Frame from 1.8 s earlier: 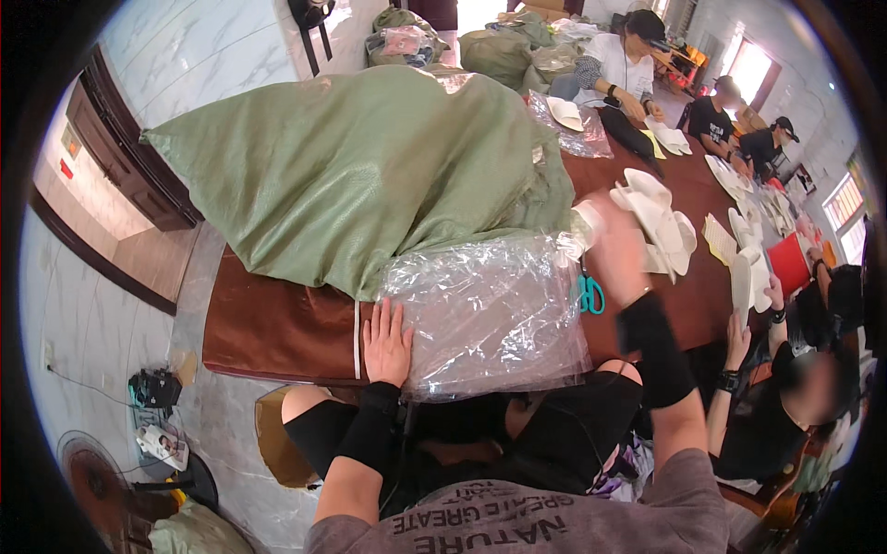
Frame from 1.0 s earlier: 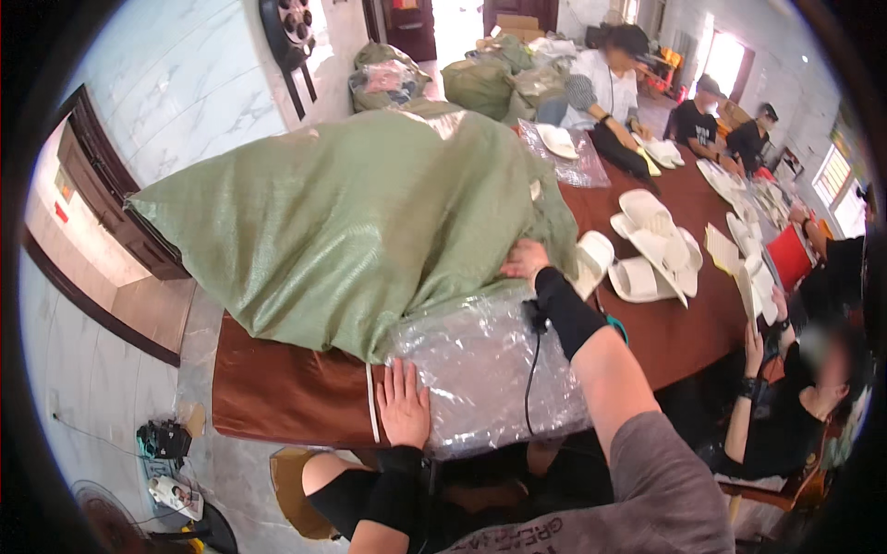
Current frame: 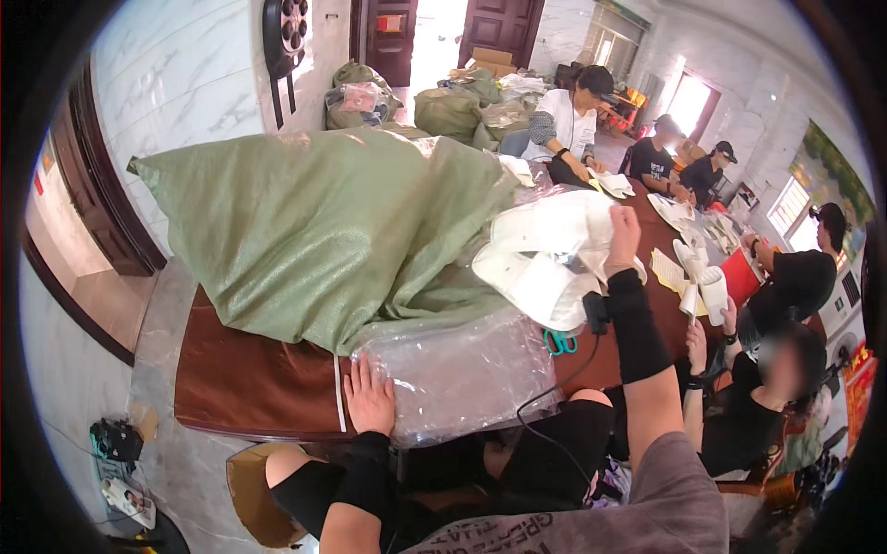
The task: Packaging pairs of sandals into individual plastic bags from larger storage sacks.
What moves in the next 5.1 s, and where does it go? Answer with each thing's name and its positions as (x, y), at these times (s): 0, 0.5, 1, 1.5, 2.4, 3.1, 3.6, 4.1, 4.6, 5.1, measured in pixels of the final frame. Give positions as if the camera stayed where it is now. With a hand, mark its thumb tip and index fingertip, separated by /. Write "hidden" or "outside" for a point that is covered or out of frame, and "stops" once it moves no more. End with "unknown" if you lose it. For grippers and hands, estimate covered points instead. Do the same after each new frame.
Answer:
pair of white sandals: (547, 256) (535, 292) (470, 372) (463, 378) (462, 375) (459, 343) (456, 350) (436, 361) (489, 333) (520, 299)
clear plastic bag: (552, 259) (538, 293) (459, 358) (451, 365) (445, 362) (442, 353) (443, 357) (430, 366) (457, 356) (450, 361)
left hand: (388, 383)/(374, 362) (389, 382)/(374, 358) (387, 379)/(374, 352) (387, 382)/(374, 354) (372, 387)/(360, 360) (368, 386)/(356, 359) (374, 380)/(368, 355) (327, 371)/(322, 356) (378, 380)/(365, 350) (381, 379)/(363, 350)
right hand: (613, 208)/(610, 212) (555, 370)/(542, 356) (554, 347)/(547, 344) (525, 364)/(515, 353) (507, 358)/(517, 344) (494, 341)/(502, 319) (501, 337)/(513, 316) (483, 347)/(486, 330) (525, 327)/(534, 322) (566, 321)/(569, 313)

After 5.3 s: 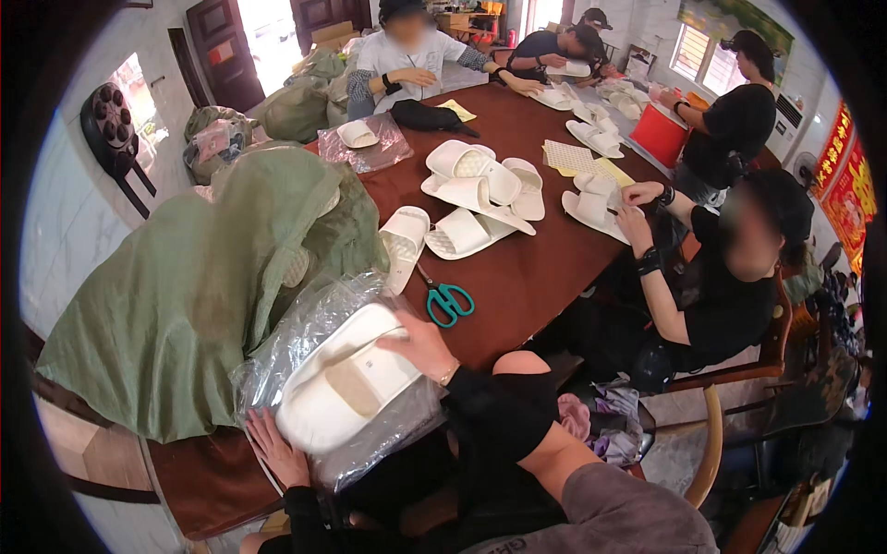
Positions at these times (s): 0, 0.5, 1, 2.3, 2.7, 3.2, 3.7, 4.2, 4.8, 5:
pair of white sandals: (349, 378) (376, 329) (436, 176) hidden hidden hidden hidden hidden hidden hidden
pair of white sandals: hidden hidden hidden hidden (381, 236) (371, 193) (334, 380) (334, 380) (345, 371) (349, 366)
clear plastic bag: hidden hidden hidden hidden (377, 234) (367, 200) (333, 390) (333, 390) (350, 378) (348, 375)
left hand: (287, 429)/(261, 411) (289, 429)/(262, 411) (290, 429)/(264, 411) (304, 428)/(273, 414) (299, 425)/(268, 413) stops
right hand: (384, 335)/(392, 323) (423, 301)/(434, 302) (410, 298)/(403, 282) (307, 249)/(312, 245) (398, 185)/(398, 186) (436, 230)/(420, 220) (431, 338)/(425, 344) (413, 359)/(423, 326) (406, 381)/(397, 378) (383, 384)/(381, 371)

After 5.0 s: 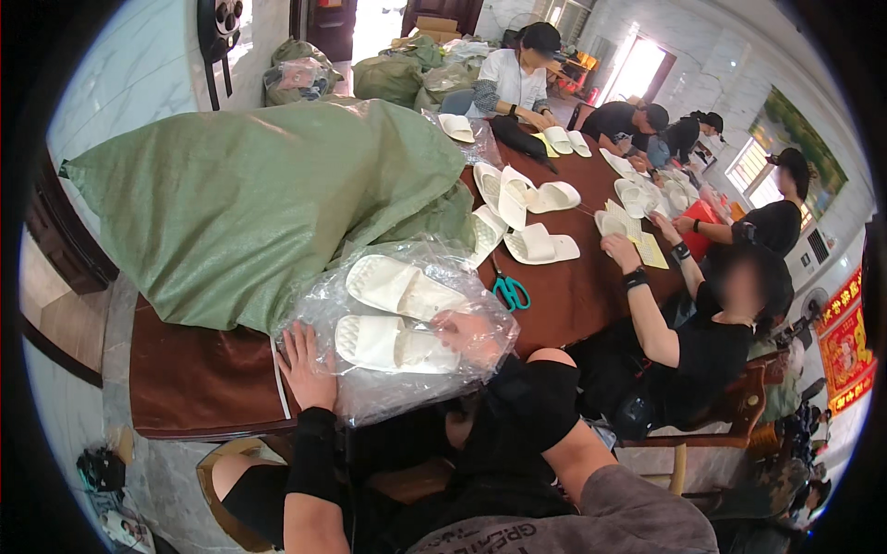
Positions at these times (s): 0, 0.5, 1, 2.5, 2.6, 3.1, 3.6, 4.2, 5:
pair of white sandals: (402, 316) (403, 320) (413, 316) (398, 336) (392, 333) (387, 330) (393, 329) (526, 214) (523, 226)
clear plastic bag: (405, 321) (399, 325) (413, 324) (395, 336) (390, 333) stops
right hand: (436, 340)/(434, 330) (429, 363)/(436, 339) (454, 322)/(468, 307) (439, 316)/(431, 294) (429, 314)/(428, 291) (421, 302)/(420, 283) (426, 302)/(434, 282) (579, 231)/(580, 233) (573, 218)/(576, 226)

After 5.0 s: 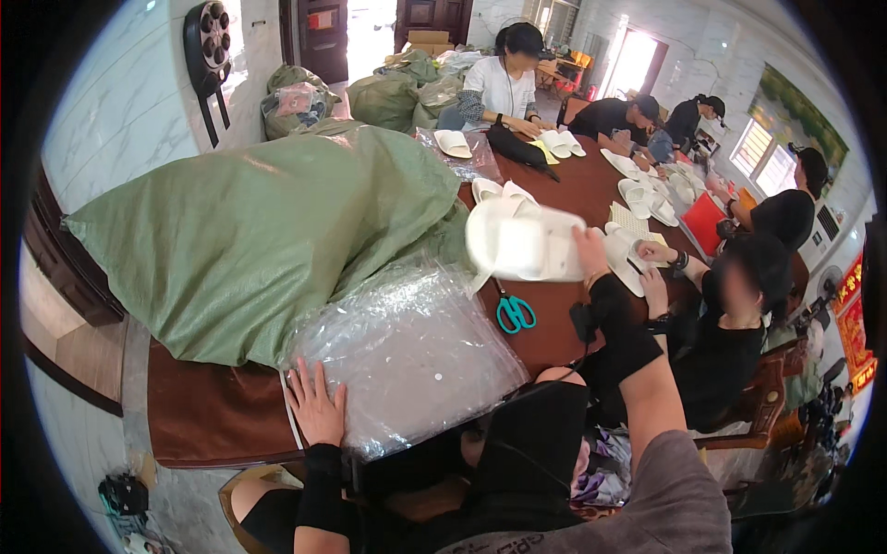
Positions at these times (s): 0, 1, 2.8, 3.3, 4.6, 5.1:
green woven sack: (270, 235) (261, 236) (249, 257) stops
pair of white sandals: (524, 241) (541, 217) hidden hidden hidden hidden
pair of pink sandals: hidden hidden (452, 223) (475, 229) (385, 383) (388, 383)
clear plastic bag: hidden hidden (461, 220) (478, 219) (400, 364) (395, 366)
right hand: (574, 228)/(578, 236) (369, 225)/(355, 223) (516, 190)/(502, 187) (525, 121)/(510, 123) (471, 292)/(459, 305) (457, 326)/(439, 313)

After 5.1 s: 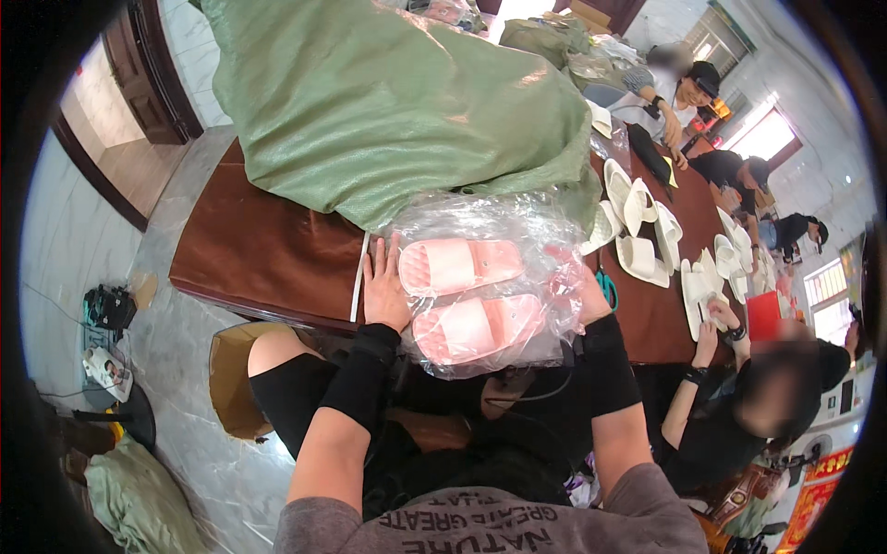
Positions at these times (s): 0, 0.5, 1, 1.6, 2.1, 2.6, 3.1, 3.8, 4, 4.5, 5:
pair of pink sandals: (470, 296) (477, 295) (469, 297) (475, 271) (462, 263) (452, 266) (454, 263) (447, 283) (466, 287) (640, 281) (457, 298)
clear plastic bag: (485, 284) (489, 282) (482, 279) (479, 274) (456, 282) (461, 287) (467, 284) (482, 278) (490, 278) (507, 271) (507, 271)
left hand: (425, 284)/(414, 246) (425, 281)/(413, 245) (432, 283)/(416, 243) (420, 271)/(410, 243) (406, 294)/(397, 291) (408, 326)/(397, 317) (384, 342)/(384, 339) (408, 269)/(401, 243) (418, 273)/(409, 247) (422, 268)/(411, 239) (412, 275)/(401, 245)
right hand: (564, 275)/(551, 256) (552, 292)/(529, 282) (484, 293)/(471, 285) (486, 264)/(477, 256) (483, 261)/(477, 244) (470, 268)/(464, 258) (470, 266)/(466, 253) (460, 279)/(452, 270) (478, 283)/(475, 261) (648, 272)/(649, 266) (469, 303)/(469, 290)

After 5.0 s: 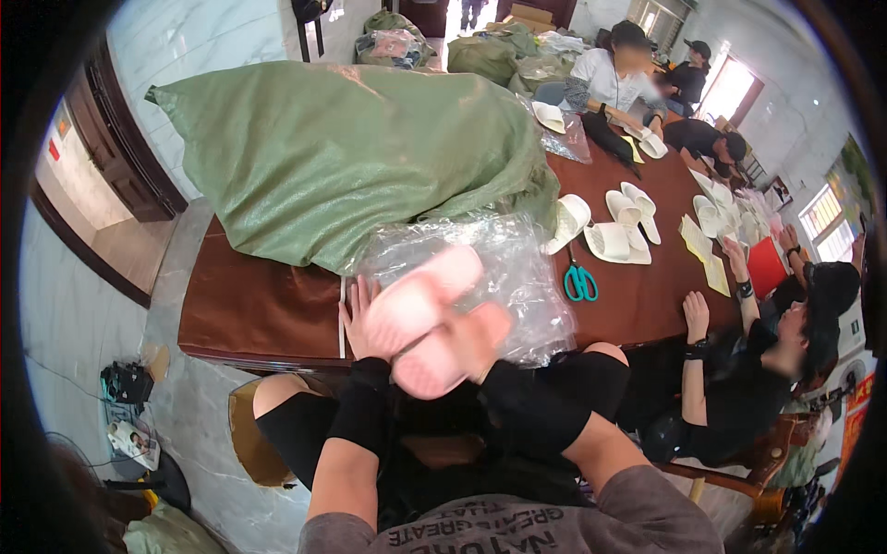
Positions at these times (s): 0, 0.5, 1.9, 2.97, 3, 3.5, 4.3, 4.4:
pair of pink sandals: (437, 321) (542, 272) (606, 195) stops
bagged pair of white sandals: hidden hidden hidden (566, 222) (565, 224) (475, 294) (433, 299) (426, 306)
right hand: (439, 323)/(437, 311) (557, 255)/(564, 251) (468, 178)/(467, 160) (618, 165)/(613, 158) (602, 164)/(595, 156) (522, 232)/(511, 227) (519, 263)/(511, 254) (517, 282)/(514, 270)

